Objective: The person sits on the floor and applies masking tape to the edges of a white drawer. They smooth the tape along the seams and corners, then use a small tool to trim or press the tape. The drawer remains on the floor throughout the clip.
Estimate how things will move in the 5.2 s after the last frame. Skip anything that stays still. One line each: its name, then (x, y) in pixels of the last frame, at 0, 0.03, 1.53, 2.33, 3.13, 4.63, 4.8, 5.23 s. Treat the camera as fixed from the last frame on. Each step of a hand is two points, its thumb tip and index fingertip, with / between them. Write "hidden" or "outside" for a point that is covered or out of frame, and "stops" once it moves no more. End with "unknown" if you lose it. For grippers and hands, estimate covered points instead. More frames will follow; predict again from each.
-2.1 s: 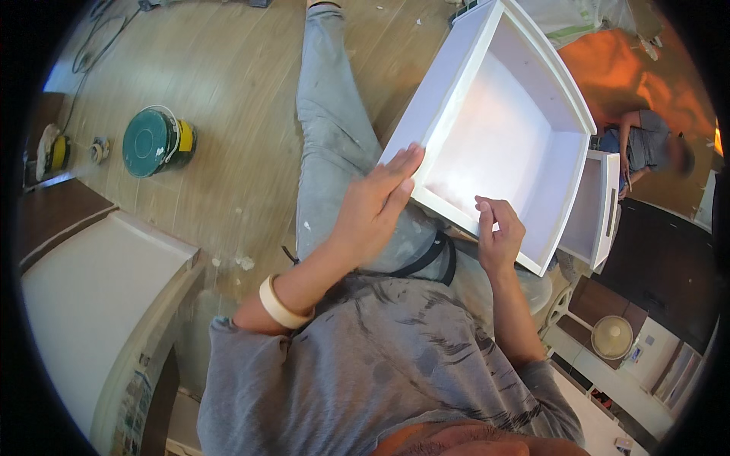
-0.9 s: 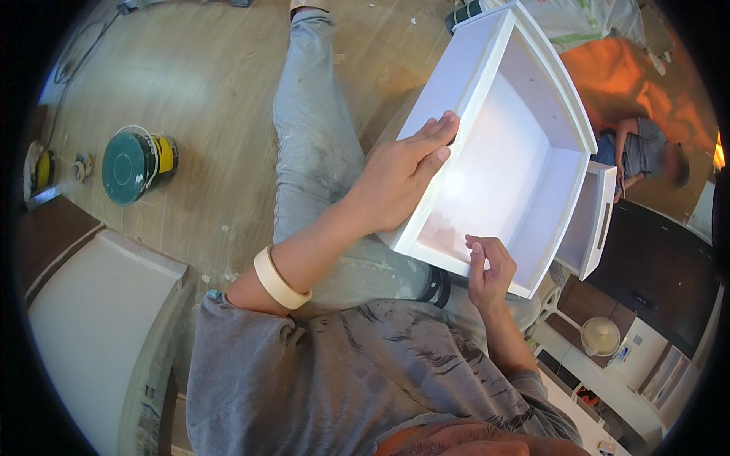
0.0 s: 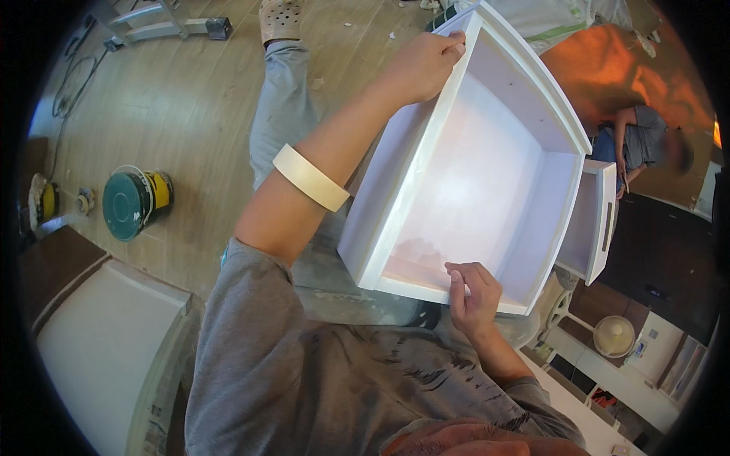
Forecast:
small folded gray sandpaper piece: hidden hidden hidden hidden hidden (395, 316) (442, 255) (394, 226)
left hand: (460, 56)/(452, 50) (460, 56)/(451, 49) (470, 35)/(466, 36) (456, 78)/(456, 56) (437, 128)/(446, 94) (384, 309)/(383, 290) (359, 280)/(350, 248) (348, 264)/(346, 234)
right hand: (456, 272)/(451, 266) (456, 272)/(451, 266) (454, 271)/(450, 268) (460, 268)/(453, 265) (461, 268)/(455, 265) (407, 327)/(410, 311) (441, 266)/(447, 250) (394, 239)/(398, 212)

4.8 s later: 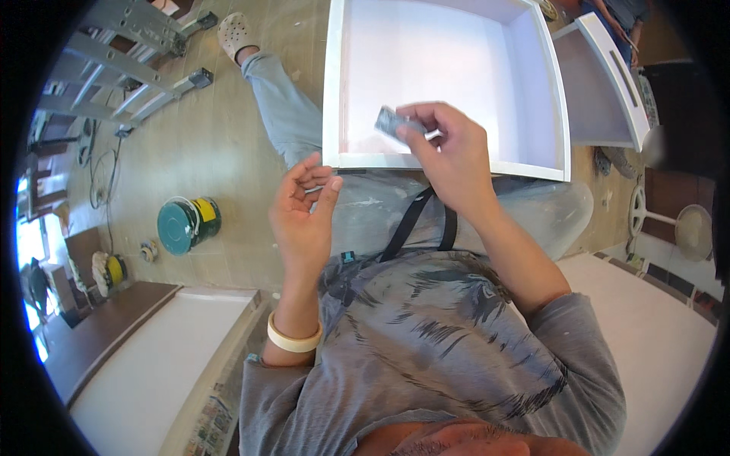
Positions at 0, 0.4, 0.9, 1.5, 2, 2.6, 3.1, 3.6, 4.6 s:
small folded gray sandpaper piece: (396, 124) (347, 123) (337, 72) (339, 81) (341, 26) (335, 67) (337, 41) (338, 42) (366, 95)
left hand: (338, 181)/(321, 158) (332, 177)/(320, 152) (330, 178)/(319, 153) (329, 177)/(320, 155) (327, 177)/(318, 160) (322, 178)/(315, 162) (321, 177)/(314, 160) (321, 173)/(313, 158) (328, 171)/(320, 154)
right hand: (401, 135)/(399, 118) (349, 133)/(347, 113) (339, 89)/(343, 88) (352, 100)/(343, 89) (349, 41)/(343, 38) (348, 80)/(338, 70) (345, 62)/(334, 51) (347, 56)/(337, 50) (377, 86)/(360, 82)

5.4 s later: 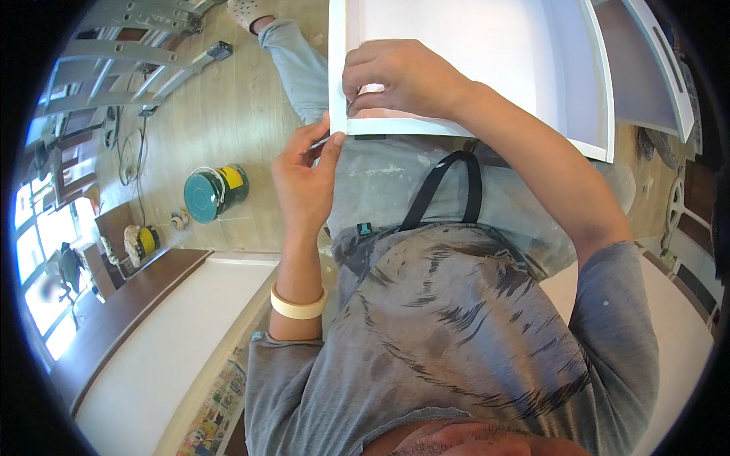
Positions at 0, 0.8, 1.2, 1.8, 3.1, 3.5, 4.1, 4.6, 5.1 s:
small folded gray sandpaper piece: (349, 105) (344, 102) (344, 111) (342, 95) (403, 41) (440, 52) (375, 17) outside outside
left hand: (340, 135)/(331, 117) (334, 137)/(323, 121) (333, 137)/(323, 122) (331, 138)/(323, 124) (327, 130)/(317, 119) (304, 103)/(302, 93) outside outside outside
right hand: (360, 107)/(364, 95) (349, 101)/(351, 95) (351, 112)/(351, 106) (349, 101)/(353, 95) (409, 40)/(418, 38) (448, 55)/(453, 54) (385, 21)/(375, 5) (348, 2)/outside outside

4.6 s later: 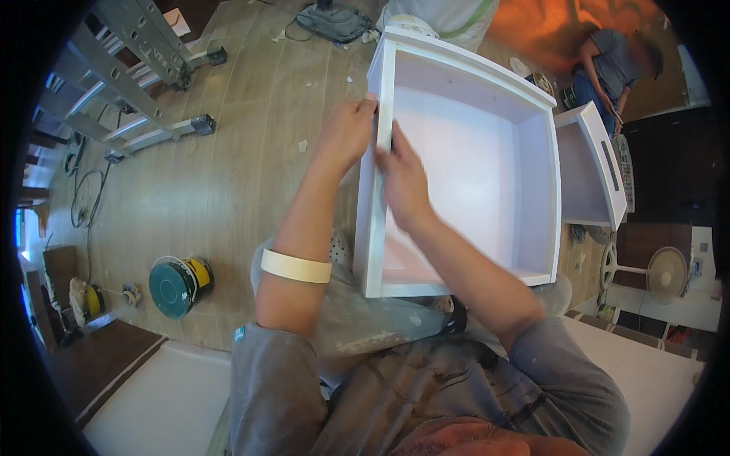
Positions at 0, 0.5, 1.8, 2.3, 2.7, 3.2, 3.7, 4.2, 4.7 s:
small folded gray sandpaper piece: (394, 137) (401, 68) hidden hidden (386, 155) (390, 117) (387, 155) (394, 158) (394, 158)
right hand: (377, 148)/(391, 118) (389, 77)/(392, 63) (394, 69)/(395, 54) (396, 85)/(395, 66) (396, 177)/(401, 142) (392, 131)/(402, 102) (388, 178)/(404, 135) (384, 207)/(396, 167) (396, 164)/(399, 137)

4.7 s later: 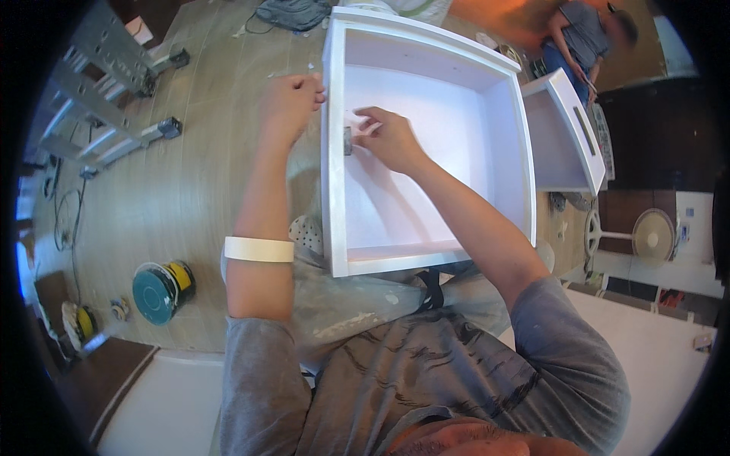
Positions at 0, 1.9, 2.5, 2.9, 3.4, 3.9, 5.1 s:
small folded gray sandpaper piece: (348, 140) (537, 134) (536, 144) (531, 144) (527, 145) (568, 134) (515, 81)
left hand: (318, 74)/(319, 88) (284, 50)/(269, 35) (326, 35)/(319, 25) (300, 30)/(296, 30) (310, 27)/(316, 35) (324, 94)/(299, 80) (343, 78)/(321, 74)
right hand: (357, 143)/(359, 116) (494, 162)/(493, 155) (488, 159)/(489, 152) (484, 160)/(484, 153) (480, 161)/(479, 154) (516, 135)/(514, 128) (514, 85)/(522, 88)

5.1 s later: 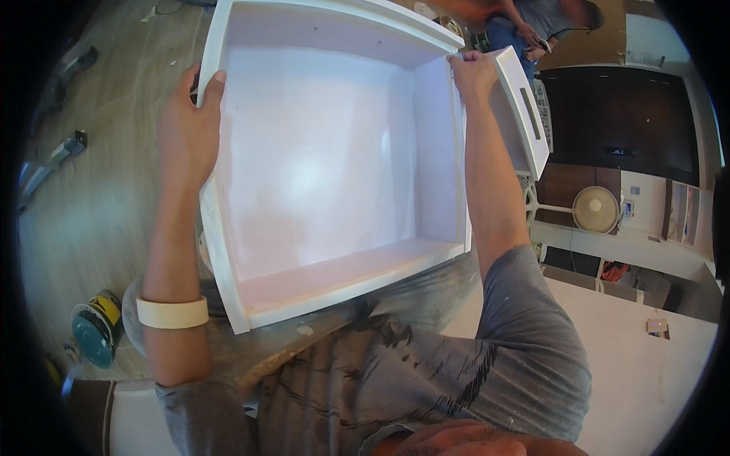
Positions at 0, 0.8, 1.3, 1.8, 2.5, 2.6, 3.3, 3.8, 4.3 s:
small folded gray sandpaper piece: (455, 58) (468, 205) (464, 85) (336, 13) (296, 1) (319, 4) (268, 3) (430, 42) (413, 34)
right hand: (452, 59)/(461, 63) (461, 205)/(471, 212) (457, 89)/(459, 86) (321, 19)/(329, 11) (286, 5)/outside (312, 8)/(324, 4) (261, 4)/outside (418, 41)/(428, 38) (402, 38)/(413, 34)

